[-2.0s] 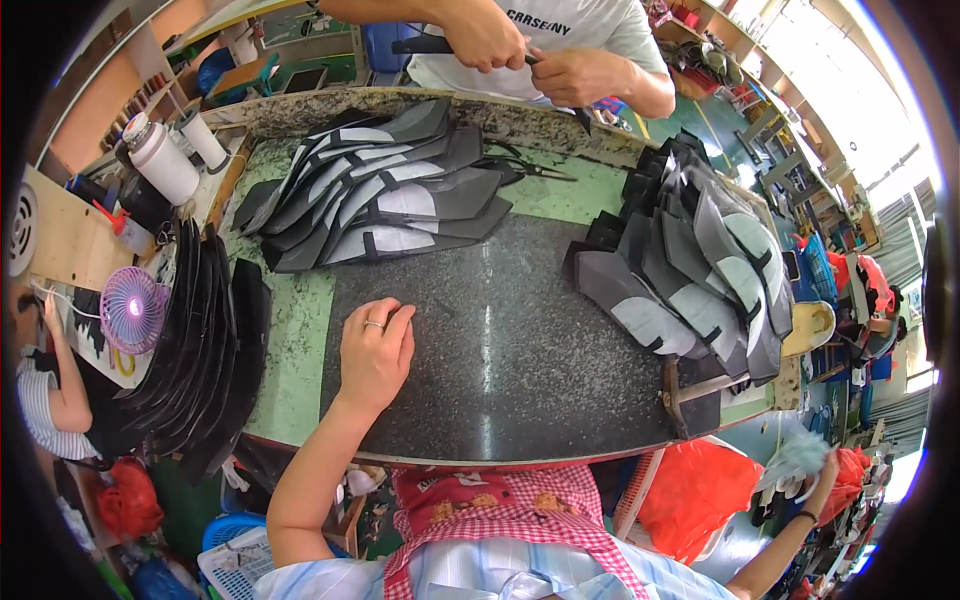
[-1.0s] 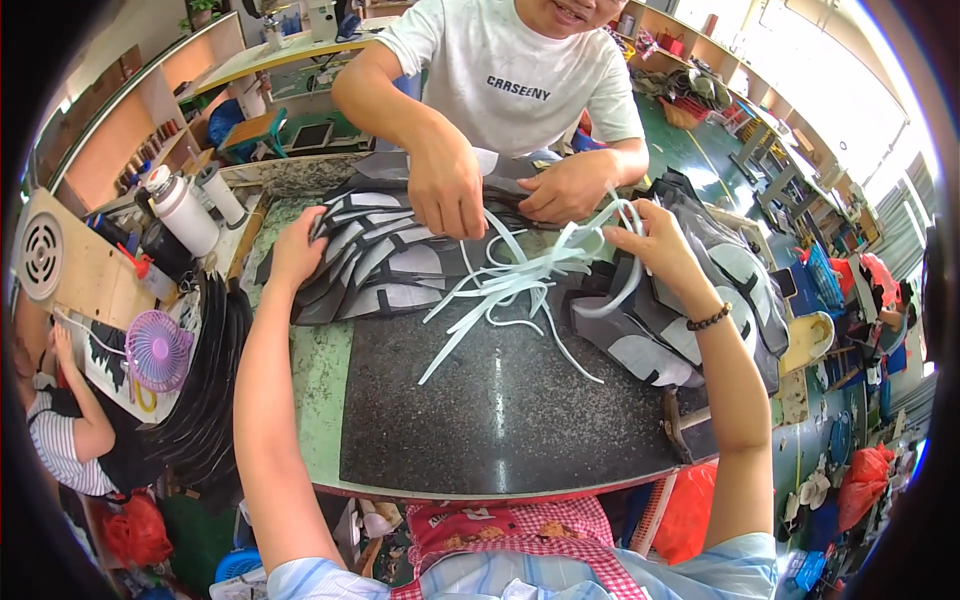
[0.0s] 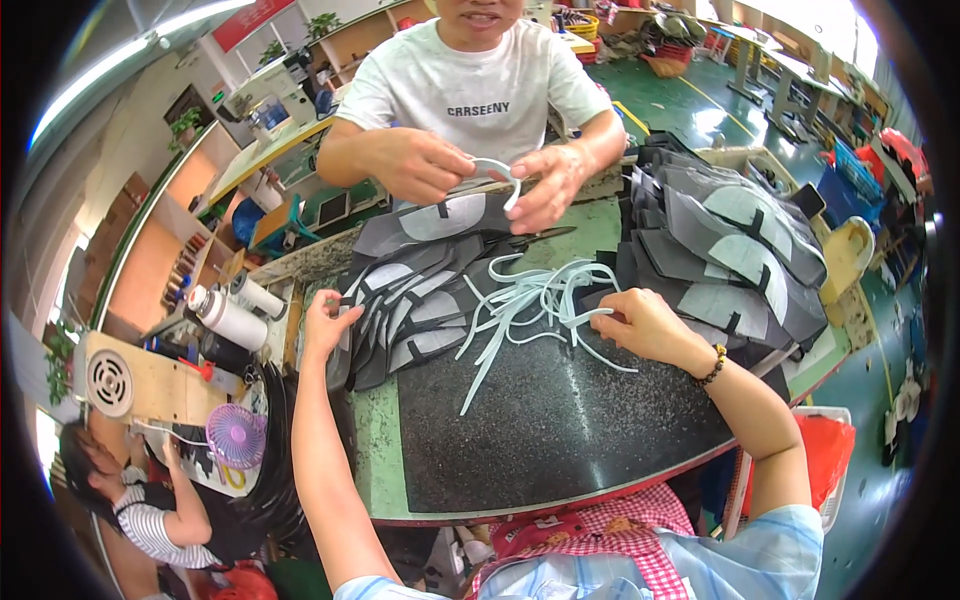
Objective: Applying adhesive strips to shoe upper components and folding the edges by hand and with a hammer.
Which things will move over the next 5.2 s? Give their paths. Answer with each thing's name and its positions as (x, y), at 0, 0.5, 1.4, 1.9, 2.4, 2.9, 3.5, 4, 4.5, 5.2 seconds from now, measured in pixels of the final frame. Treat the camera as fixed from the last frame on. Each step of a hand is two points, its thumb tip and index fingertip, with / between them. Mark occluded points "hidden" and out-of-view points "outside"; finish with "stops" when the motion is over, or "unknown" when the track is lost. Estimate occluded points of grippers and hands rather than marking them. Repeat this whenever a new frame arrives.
bundle of pale blue strips: (540, 295) (540, 295) (534, 300) (551, 284) (533, 290) (534, 289) (517, 290) stops
black and grey shoe upper: (378, 285) (446, 381) (572, 471) (572, 471) (572, 471) (572, 471) (572, 471) (572, 471) (576, 451) (564, 436)
pale blue adhesive strip: hidden hidden (581, 343) (580, 325) (613, 330) (645, 391) (646, 430) (616, 486) (603, 460) (591, 474)
left hand: (357, 310)/(340, 296) (428, 452)/(419, 440) (564, 308)/(568, 331) (530, 265)/(541, 275) (507, 305)/(493, 254) (514, 279)/(523, 242) (607, 467)/(613, 479) (570, 503)/(572, 501) (573, 519)/(575, 491) (525, 493)/(526, 480)
right hand: (594, 321)/(602, 326) (592, 294)/(574, 293) (601, 370)/(584, 345) (608, 383)/(590, 354) (642, 352)/(612, 361) (650, 394)/(640, 392) (715, 380)/(672, 405) (602, 483)/(573, 468) (605, 455)/(578, 458) (591, 478)/(576, 466)

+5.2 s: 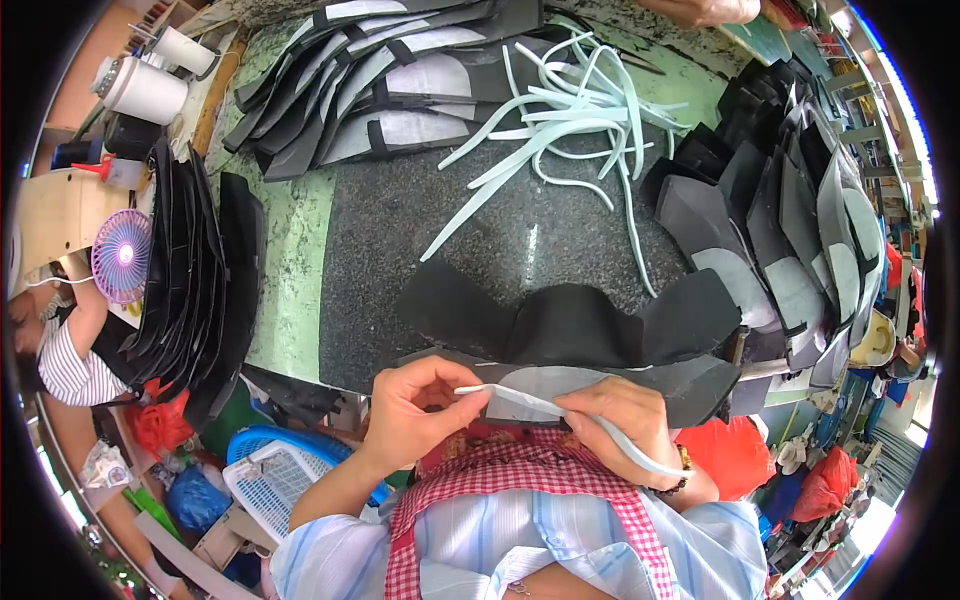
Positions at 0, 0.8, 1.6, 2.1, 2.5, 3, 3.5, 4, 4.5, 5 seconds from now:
black and grey shoe upper: (567, 352) (557, 351) (556, 356) (553, 353) (551, 354) (543, 370) (565, 379) (569, 374) (562, 380) (550, 389)
pale blue adhesive strip: (578, 415) (556, 370) (555, 366) (555, 364) (546, 367) (473, 354) (470, 361) (474, 338) (479, 341) hidden
left hand: (484, 403)/(491, 386) (460, 365)/(449, 369) (546, 404)/(572, 364) (556, 407)/(581, 365) (583, 383)/(618, 324) (588, 395)/(606, 367) (583, 391)/(605, 362) (477, 398)/(497, 361) (457, 398)/(464, 350) (458, 409)/(454, 358)
right hand: (574, 419)/(566, 398) (566, 377)/(579, 361) (617, 369)/(624, 358) (648, 357)/(653, 344) (651, 362)/(661, 344) (656, 394)/(655, 367) (666, 396)/(667, 353) (578, 422)/(575, 373) (525, 384)/(523, 339) (511, 413)/(490, 367)

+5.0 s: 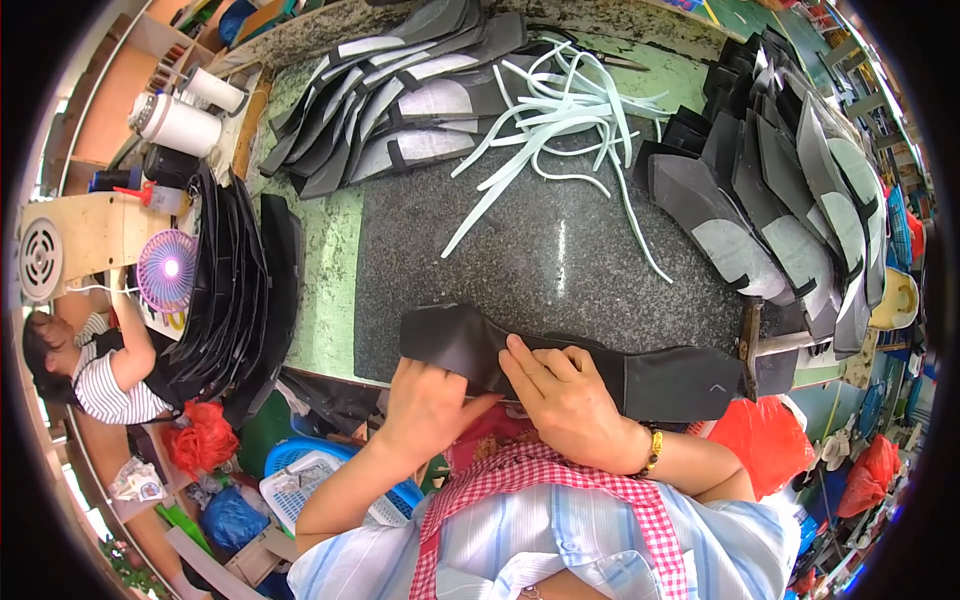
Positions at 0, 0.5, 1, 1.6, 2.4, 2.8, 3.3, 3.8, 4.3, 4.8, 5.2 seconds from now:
black and grey shoe upper: (570, 371) (567, 374) (559, 378) (575, 370) (489, 308) (251, 274) (235, 274) hidden hidden hidden hidden
black and grey shoe upper: hidden hidden hidden hidden hidden hidden hidden (370, 61) (362, 61) (483, 146) (590, 329)
pale blue adhesive strip: hidden hidden hidden hidden hidden hidden hidden (586, 193) (663, 211) (709, 210) (768, 230)
left hand: (486, 399)/(478, 347) (440, 305)/(424, 307) (439, 315)/(418, 325) (488, 381)/(475, 339) (475, 353)/(471, 350) (226, 265)/(220, 276) (210, 251)/(202, 255) (319, 89)/(324, 44) (328, 116)/(330, 84) (409, 269)/(403, 233) (523, 367)/(545, 349)
right hand: (535, 398)/(512, 352) (507, 428)/(503, 367) (495, 429)/(496, 383) (559, 443)/(548, 382) (712, 362)/(705, 344) (630, 341)/(626, 338) (582, 226)/(586, 196) (619, 232)/(598, 220) (633, 212)/(615, 231) (711, 192)/(698, 197) (763, 202)/(748, 214)

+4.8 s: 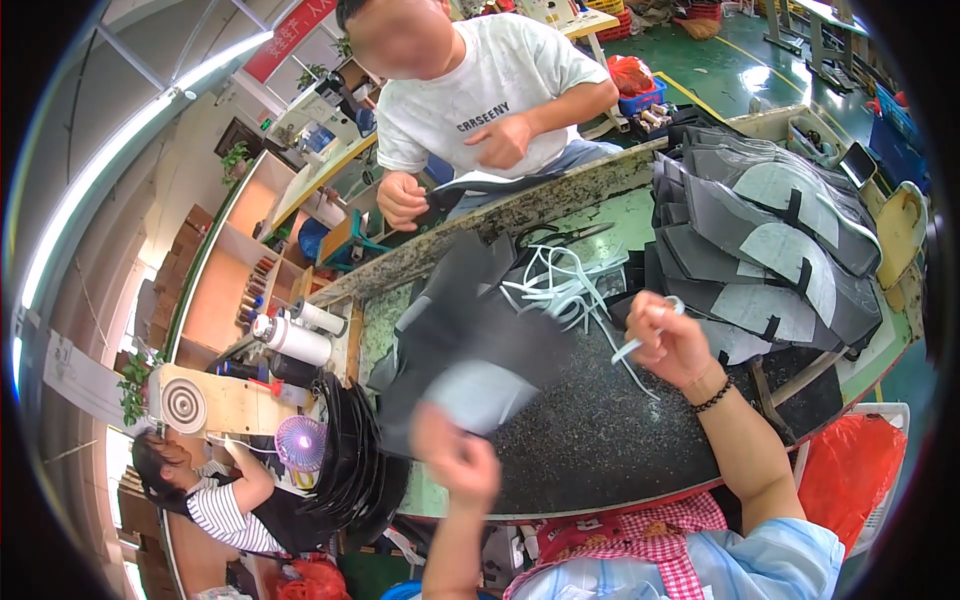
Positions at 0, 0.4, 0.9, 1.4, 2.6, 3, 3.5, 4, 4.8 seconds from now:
black and grey shoe upper: (473, 352) (580, 442) (571, 461) (571, 461) (577, 459) (585, 453) (591, 455) (579, 461) (595, 478)
pale blue adhesive strip: (654, 321) (690, 311) (637, 505) (613, 480) (598, 478) (601, 475) (596, 476) (584, 477) (531, 493)
left hand: (465, 430)/(452, 408) (573, 489)/(581, 470) (593, 515)/(590, 488) (529, 504)/(527, 506) (608, 523)/(600, 497) (602, 510)/(616, 473) (604, 504)/(620, 469) (630, 463)/(619, 424) (641, 491)/(650, 462)
right hand: (649, 307)/(641, 317) (674, 294)/(668, 311) (591, 508)/(578, 494) (611, 474)/(603, 466) (627, 475)/(634, 465) (667, 453)/(671, 439) (677, 440)/(695, 411) (683, 483)/(667, 459) (705, 457)/(670, 434)

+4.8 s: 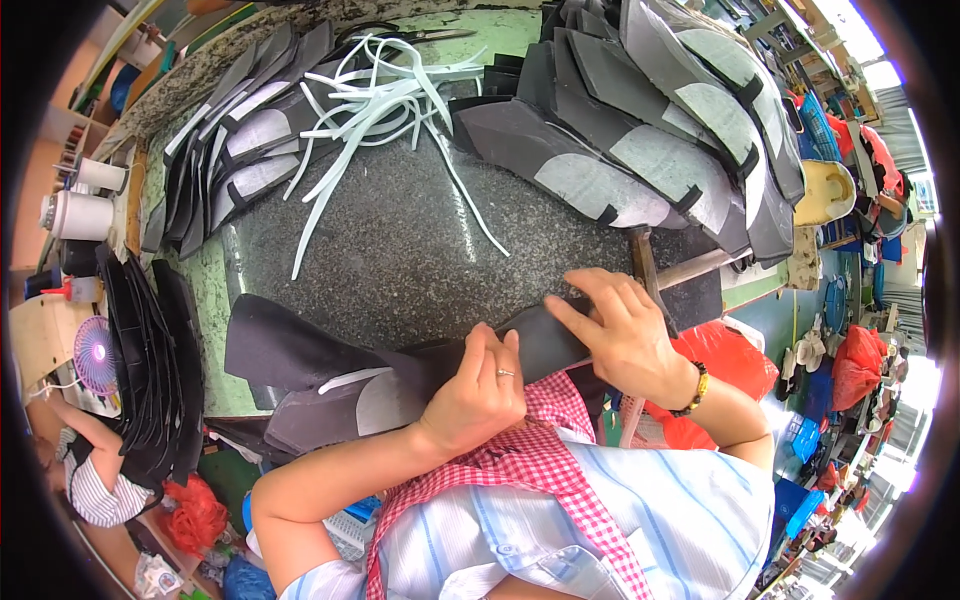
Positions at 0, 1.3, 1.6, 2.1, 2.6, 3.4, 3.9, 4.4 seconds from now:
black and grey shoe upper: (442, 367) (411, 362) (424, 372) (430, 382) (436, 374) (422, 375) (446, 348) (451, 375)
pale blue adhesive strip: (351, 378) (362, 358) hidden hidden hidden hidden hidden hidden
left hand: (493, 370)/(503, 334) (384, 417)/(343, 366) (390, 429)/(358, 387) (303, 356)/(298, 366) (304, 354)/(288, 346) (421, 420)/(427, 384) (440, 405)/(446, 374) (326, 376)/(313, 368)
right hand: (576, 336)/(535, 302) (395, 377)/(379, 344) (413, 409)/(375, 376) (406, 426)/(377, 383) (389, 435)/(336, 369) (489, 398)/(462, 378) (490, 405)/(469, 386) (436, 416)/(390, 383)

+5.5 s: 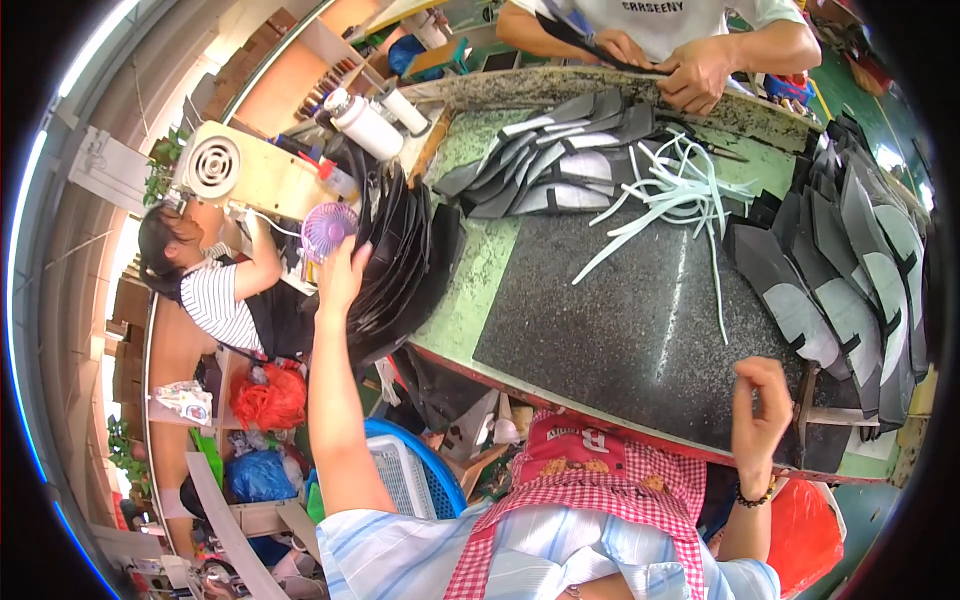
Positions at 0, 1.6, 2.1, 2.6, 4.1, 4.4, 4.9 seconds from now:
black and grey shoe upper: (367, 247) (387, 256) hidden hidden hidden hidden hidden
black and grey shoe upper: hidden (563, 117) (563, 117) (488, 54) (662, 366) stops
pale blue adhesive strip: hidden hidden hidden hidden (715, 349) (777, 333) (713, 440)
pale blue adhesive strip: hidden hidden hidden hidden (698, 309) (610, 204) (614, 214)

